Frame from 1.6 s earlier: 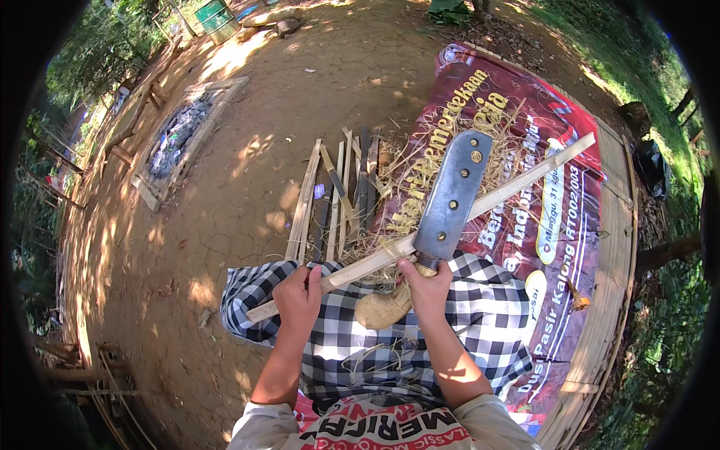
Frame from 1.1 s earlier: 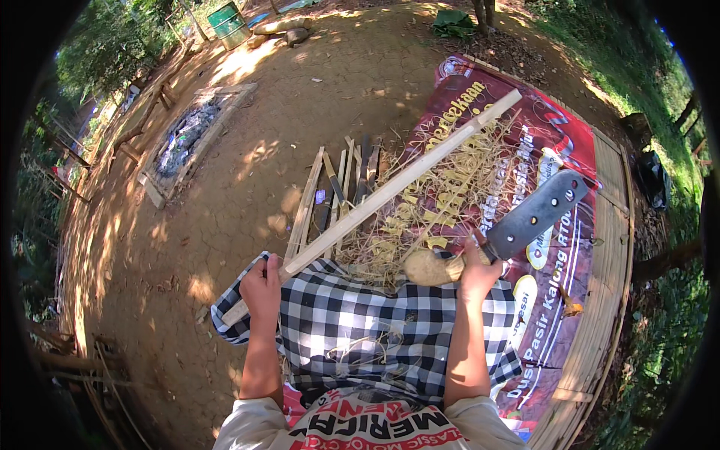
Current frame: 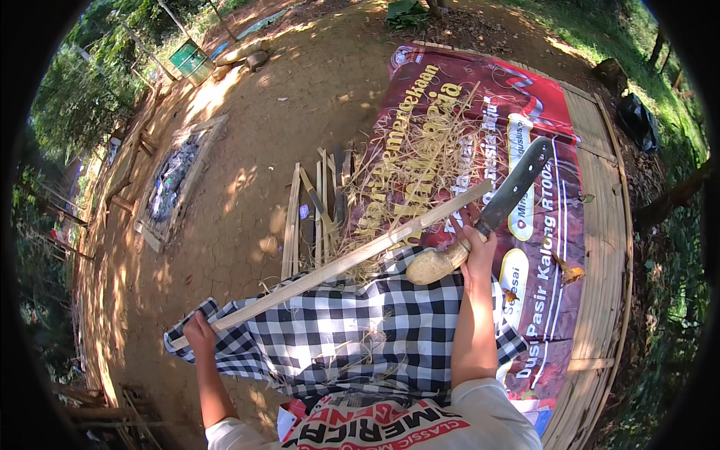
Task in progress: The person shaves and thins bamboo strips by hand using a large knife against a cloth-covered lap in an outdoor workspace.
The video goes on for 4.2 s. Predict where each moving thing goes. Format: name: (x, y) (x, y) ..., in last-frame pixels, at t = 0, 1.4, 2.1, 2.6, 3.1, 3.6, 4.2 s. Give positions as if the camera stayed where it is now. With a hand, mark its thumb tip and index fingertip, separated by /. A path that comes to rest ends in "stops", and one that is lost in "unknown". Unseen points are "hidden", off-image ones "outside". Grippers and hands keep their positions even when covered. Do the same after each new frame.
large knife with perforated blade and wooden handle: (497, 209) (500, 222) (508, 223) (512, 222) (509, 214) (338, 259) (341, 258)
long bamboo strip: (338, 267) (352, 295) (352, 295) (369, 291) (376, 217) (359, 213) (342, 215)
left hand: (197, 311)/(203, 324) (310, 282)/(305, 271) (333, 231)/(313, 200) (337, 318)/(326, 324) (319, 304)/(314, 303) (319, 313)/(308, 327) (297, 286)/(291, 280)
right hand: (465, 225)/(474, 213) (485, 223)/(481, 208) (491, 223)/(486, 209) (497, 224)/(492, 209) (477, 226)/(484, 220) (385, 270)/(382, 253) (380, 259)/(384, 247)

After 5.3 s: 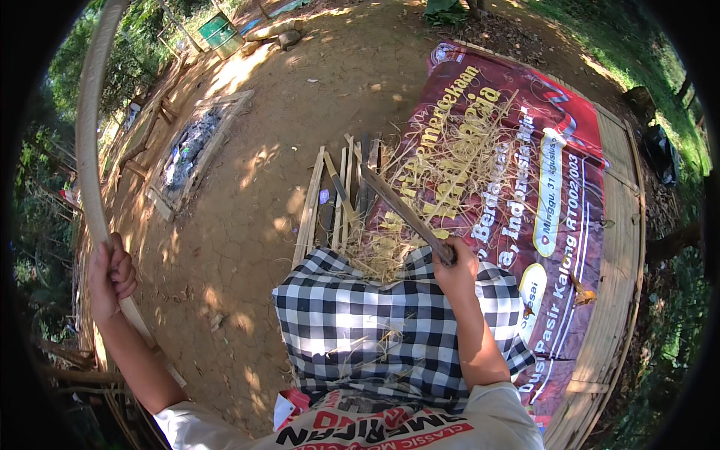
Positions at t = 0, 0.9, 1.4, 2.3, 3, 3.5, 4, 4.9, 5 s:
large knife with perforated blade and wooden handle: (419, 225) (351, 272) (349, 292) (379, 249) (384, 243) (410, 224) (404, 220) (398, 234) (386, 257)
long bamboo strip: (92, 202) (340, 288) (339, 288) (338, 297) (341, 292) (344, 291) (345, 298) stops
left hand: (96, 236)/(109, 263) (311, 339)/(304, 346) (312, 343)/(304, 349) (316, 341)/(308, 349) (316, 340)/(309, 347) (317, 339)/(309, 347) (304, 352)/(293, 351) stops
right hand: (436, 256)/(445, 244) (390, 290)/(391, 273) (386, 295)/(388, 284) (409, 261)/(418, 256) (420, 273)/(421, 259) (445, 260)/(449, 249) (424, 261)/(427, 264) (404, 290)/(409, 286) (405, 304)/(409, 296)

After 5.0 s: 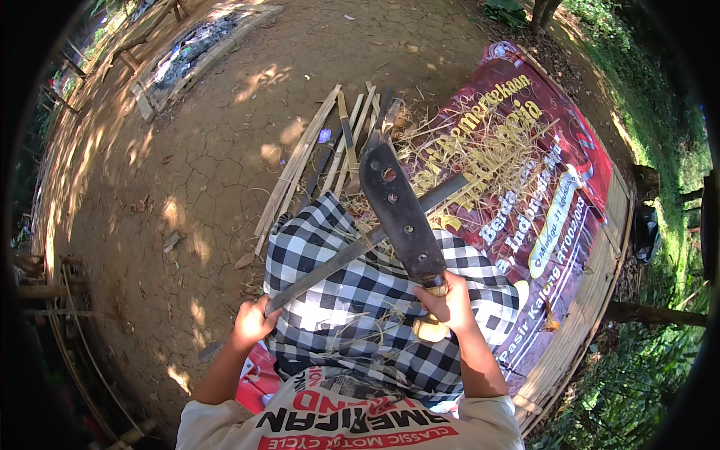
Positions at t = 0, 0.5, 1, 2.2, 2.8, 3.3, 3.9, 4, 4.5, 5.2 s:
large knife with perforated blade and wooden handle: (409, 233) (416, 233) (397, 233) (413, 225) (322, 267) (322, 272) (466, 189) (464, 190) (367, 225) (328, 264)
long bamboo strip: (335, 263) (335, 261) (331, 260) (325, 265) (333, 251) (328, 250) (332, 245) (332, 243) (328, 240) (324, 236)
left hand: (278, 311)/(271, 308) (277, 311)/(269, 310) (277, 309)/(270, 310) (289, 301)/(271, 308) (304, 289)/(289, 310) (302, 290)/(286, 304) (302, 290)/(284, 305) (302, 289)/(284, 304) (296, 288)/(280, 305) (297, 289)/(280, 310)
right hand: (417, 288)/(421, 281) (425, 289)/(428, 284) (413, 288)/(417, 282) (408, 280)/(412, 275) (367, 298)/(371, 278) (375, 287)/(376, 279) (473, 230)/(480, 226) (470, 233)/(477, 229) (416, 244)/(419, 235) (373, 272)/(377, 266)

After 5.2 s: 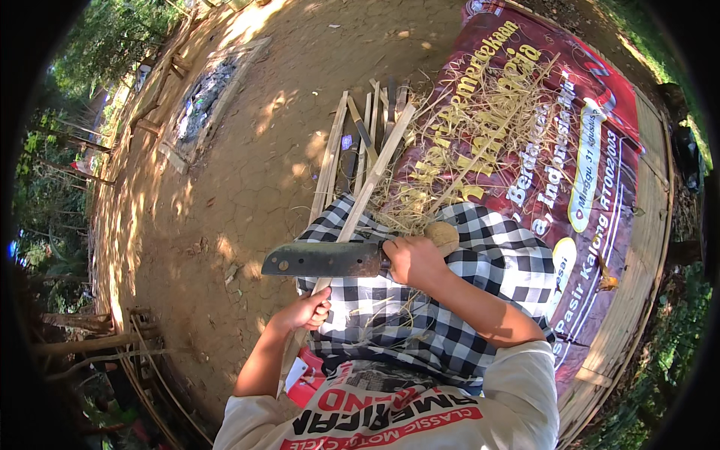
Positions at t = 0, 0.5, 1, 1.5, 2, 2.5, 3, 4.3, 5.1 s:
large knife with perforated blade and wooden handle: (349, 259) (362, 245) (395, 186) (403, 167) (339, 241) (405, 168) (338, 235) (394, 166) (379, 189)
long bamboo strip: (345, 234) (349, 233) (347, 237) (346, 238) (346, 238) (347, 240) (348, 231) (347, 238) (348, 252)
left hand: (328, 288)/(315, 309) (330, 287)/(322, 306) (331, 288)/(321, 307) (329, 289)/(323, 308) (331, 290)/(323, 308) (330, 290)/(324, 309) (331, 290)/(324, 309) (336, 295)/(322, 309) (313, 322)/(304, 341)
right hand: (395, 259)/(397, 252) (410, 237)/(410, 234) (434, 216)/(438, 207) (440, 200)/(442, 194) (388, 244)/(387, 234) (438, 201)/(442, 194) (388, 241)/(387, 231) (423, 207)/(426, 197) (427, 219)/(431, 210)

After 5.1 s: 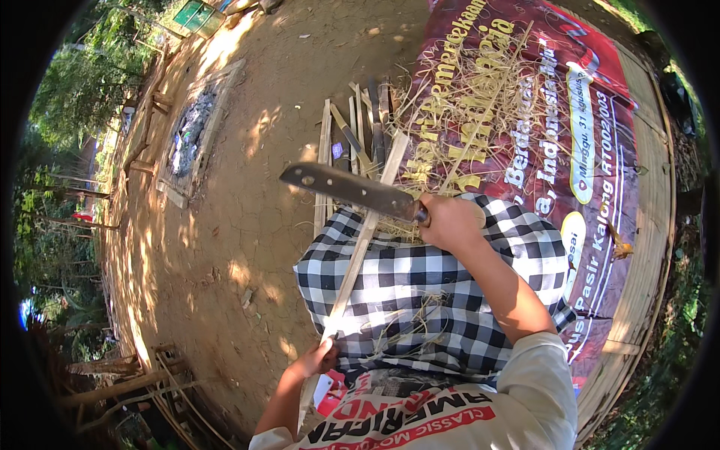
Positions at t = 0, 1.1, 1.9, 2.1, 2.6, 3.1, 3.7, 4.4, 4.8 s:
large knife with perforated blade and wooden handle: (375, 197) (400, 226) (389, 234) (405, 210) (410, 201) (413, 188) (415, 179) (398, 205) (425, 164)
long bamboo strip: (354, 263) (364, 282) (368, 271) (367, 272) (363, 266) (363, 265) (364, 258) (357, 255) (359, 261)
left hand: (330, 337)/(323, 358) (333, 337)/(325, 357) (333, 337)/(327, 358) (333, 336)/(327, 357) (332, 335)/(325, 353) (331, 331)/(328, 350) (333, 327)/(328, 345) (329, 325)/(318, 342) (328, 320)/(324, 338)
right hand: (428, 220)/(431, 210) (449, 226)/(444, 211) (442, 237)/(442, 225) (452, 225)/(453, 213) (456, 221)/(457, 211) (459, 212)/(459, 204) (454, 206)/(456, 196) (442, 226)/(442, 218) (459, 195)/(461, 190)

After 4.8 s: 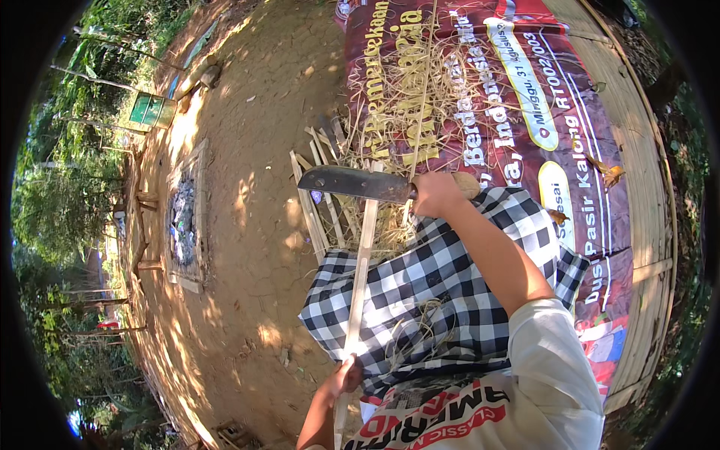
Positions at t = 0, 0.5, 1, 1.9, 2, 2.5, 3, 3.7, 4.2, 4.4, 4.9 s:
large knife with perforated blade and wooden handle: (377, 186) (378, 178) (390, 160) (395, 142) (383, 155) (358, 269) (367, 266) (378, 264) (367, 246) (362, 272) (353, 259)
long bamboo strip: (359, 294) (358, 293) (363, 284) (339, 298) (339, 295) (350, 298) (356, 301) (362, 302) (354, 294) (351, 295) (348, 290)
right hand: (419, 200)/(420, 193) (419, 201)/(423, 194) (421, 189)/(425, 181) (408, 202)/(409, 193) (404, 212)/(405, 202) (403, 259)/(394, 243) (412, 250)/(403, 236) (420, 244)/(413, 231) (415, 244)/(411, 231) (406, 253)/(401, 242) (402, 250)/(399, 237)

